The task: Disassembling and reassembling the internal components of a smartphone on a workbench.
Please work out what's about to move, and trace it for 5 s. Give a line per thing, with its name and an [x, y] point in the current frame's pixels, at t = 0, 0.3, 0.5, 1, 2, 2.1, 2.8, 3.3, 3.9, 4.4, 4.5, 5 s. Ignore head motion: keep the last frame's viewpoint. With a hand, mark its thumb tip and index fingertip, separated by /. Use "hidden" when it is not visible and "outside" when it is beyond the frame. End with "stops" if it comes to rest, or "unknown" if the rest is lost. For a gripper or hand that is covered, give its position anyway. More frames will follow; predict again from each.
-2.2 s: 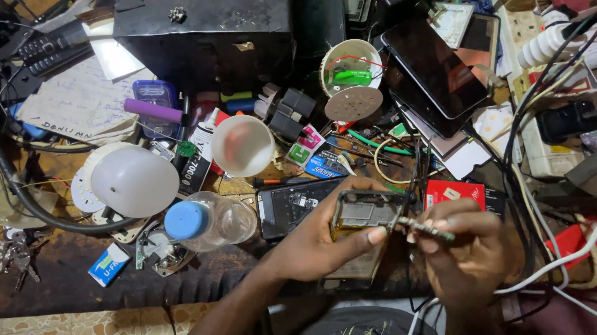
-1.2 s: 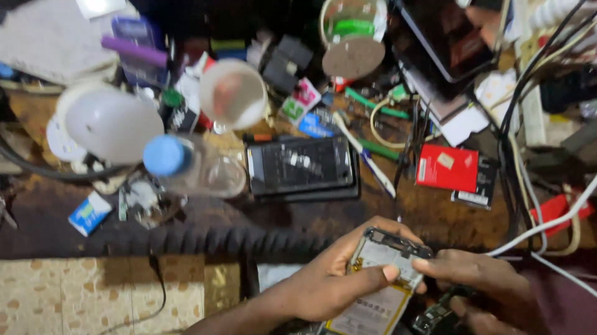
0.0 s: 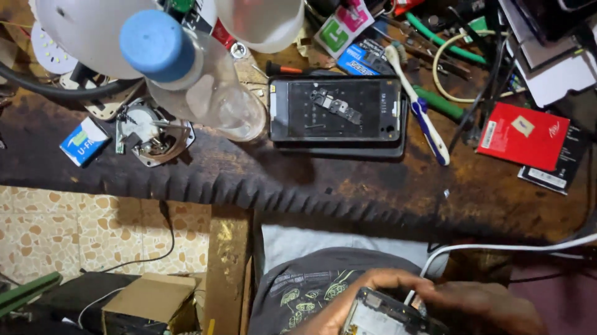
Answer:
white smartphone with open back: [387, 321] [371, 306] [375, 317] [371, 329] [366, 326] [367, 323] [360, 292] [363, 280] [368, 274] [377, 263] [381, 263] [379, 254]
small green phone circuit board: hidden hidden [435, 298] [381, 300] [377, 298] [376, 294] [370, 260] [369, 248] [374, 239] [380, 231] [385, 231] [385, 213]
left hand: [389, 334]/[423, 275] [375, 285]/[391, 240] [380, 304]/[396, 256] [381, 319]/[392, 267] [381, 325]/[389, 275] [381, 326]/[391, 273] [373, 270]/[378, 251] [371, 255]/[367, 250] [375, 241]/[363, 248] [382, 230]/[376, 235] [388, 231]/[383, 236] [385, 214]/[385, 215]
right hand: [459, 330]/[427, 291] [530, 328]/[484, 310] [462, 310]/[475, 292] [406, 306]/[425, 298] [408, 299]/[417, 290] [405, 297]/[413, 288] [402, 258]/[412, 248] [406, 243]/[398, 219] [395, 227]/[392, 239] [399, 216]/[394, 227] [404, 217]/[402, 226] [426, 216]/[427, 214]

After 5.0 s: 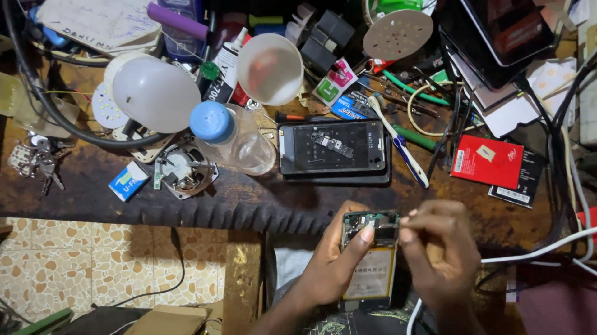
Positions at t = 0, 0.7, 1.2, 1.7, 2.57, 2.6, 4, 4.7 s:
white smartphone with open back: [369, 261] [361, 127] [362, 114] [359, 110] [369, 123] [370, 124] [377, 123] [380, 131]
small green phone circuit board: [371, 228] [361, 83] [363, 88] [360, 92] [371, 118] [372, 119] [377, 121] [381, 130]
left hand: [370, 228]/[372, 230] [370, 90]/[369, 76] [375, 85]/[376, 69] [369, 82]/[371, 78] [377, 114]/[374, 105] [378, 115]/[374, 106] [384, 126]/[377, 118] [388, 138]/[383, 123]
right hand: [406, 229]/[406, 228] [393, 73]/[387, 66] [397, 78]/[395, 76] [394, 84]/[389, 80] [391, 114]/[403, 112] [390, 117]/[403, 115] [399, 108]/[392, 109] [400, 117]/[397, 113]

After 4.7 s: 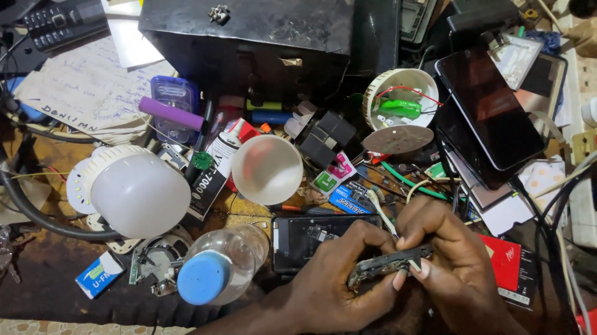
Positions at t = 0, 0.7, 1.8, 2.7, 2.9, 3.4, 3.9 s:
white smartphone with open back: [390, 268] [372, 254] [353, 255] [373, 293] outside outside outside
small green phone circuit board: [390, 266] [373, 241] [353, 225] [390, 259] [412, 322] outside outside
left hand: [398, 277]/[391, 252] [381, 252]/[384, 231] [360, 230]/[371, 204] [392, 269]/[409, 255] outside/[439, 325] outside outside
right hand: [413, 262]/[408, 251] [413, 232]/[415, 232] [398, 204]/[398, 177] [395, 201]/[388, 179] [380, 198]/[376, 195] [387, 228]/[361, 211] [314, 216]/[307, 210]

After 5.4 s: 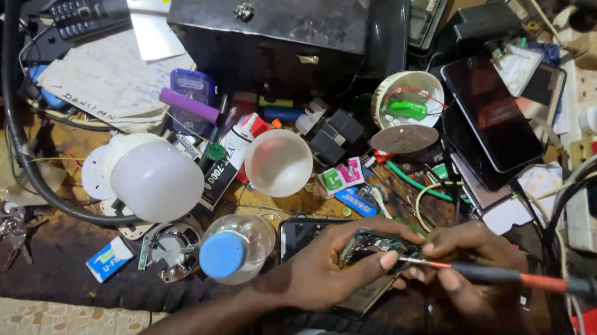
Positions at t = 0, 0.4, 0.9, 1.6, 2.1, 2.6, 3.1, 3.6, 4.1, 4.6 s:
white smartphone with open back: [375, 266] [370, 263] [371, 264] [371, 267] [364, 270] [363, 279] [357, 282] outside outside outside
small green phone circuit board: [378, 251] [373, 252] [374, 254] [374, 253] [376, 244] [377, 245] [370, 237] [404, 301] outside outside
red and black screwdriver: [494, 275] [488, 281] [487, 269] [487, 284] [456, 257] [464, 253] [403, 198] [406, 226] stops
left hand: [394, 254]/[417, 242] [391, 258]/[413, 242] [388, 262]/[409, 241] [393, 252]/[399, 256] [388, 239]/[390, 238] [390, 249]/[396, 233] [360, 224]/[379, 210] [353, 263]/[405, 275] outside outside
right hand: [442, 271]/[432, 252] [433, 264]/[421, 251] [427, 262]/[415, 260] [425, 266]/[421, 265] [417, 248]/[410, 231] [414, 240]/[408, 227] [404, 217]/[422, 215] [437, 314]/[427, 301] outside outside

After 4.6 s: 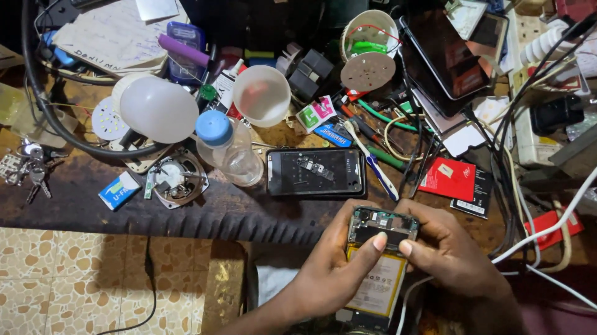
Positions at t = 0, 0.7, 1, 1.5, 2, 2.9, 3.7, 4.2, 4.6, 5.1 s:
white smartphone with open back: [376, 268] [372, 263] [375, 259] [373, 258] [376, 258] [366, 237] [352, 187] [367, 131] [363, 108] [355, 116]
small green phone circuit board: [383, 231] [377, 224] [379, 227] [377, 227] [381, 229] [370, 201] [339, 144] hidden hidden hidden
black charging cable: hidden hidden hidden hidden hidden hidden [433, 145] [433, 145] [427, 136] [404, 73]
left hand: [382, 236]/[382, 222] [375, 228]/[380, 215] [377, 233]/[378, 217] [375, 232]/[377, 216] [375, 238]/[381, 222] [370, 207]/[371, 193] [330, 141]/[356, 150] [346, 71]/[368, 83] [363, 55]/[372, 51] [349, 60]/[352, 68]
right hand: [399, 245]/[400, 245] [407, 243]/[389, 232] [398, 245]/[392, 227] [393, 242]/[390, 233] [386, 243]/[387, 238] [408, 220]/[409, 196] [355, 257]/[376, 183] [407, 179]/[406, 160] [431, 146]/[430, 135] [396, 80]/[403, 59]

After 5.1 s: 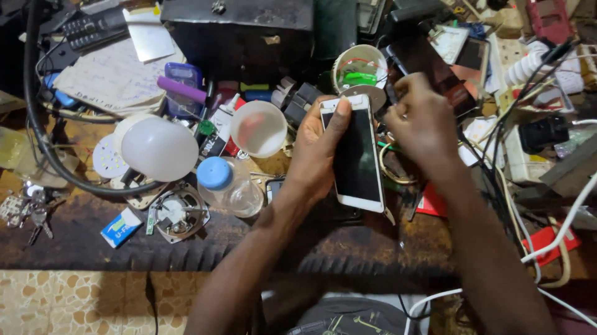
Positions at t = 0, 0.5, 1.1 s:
white smartphone with open back: [354, 154] [342, 134] [351, 132]
black charging cable: [399, 107] [377, 207] [375, 190]
left hand: [346, 102]/[349, 108] [318, 90]/[333, 89] [326, 99]/[333, 94]
right hand: [391, 110]/[397, 90] [383, 220]/[365, 201] [379, 203]/[374, 197]

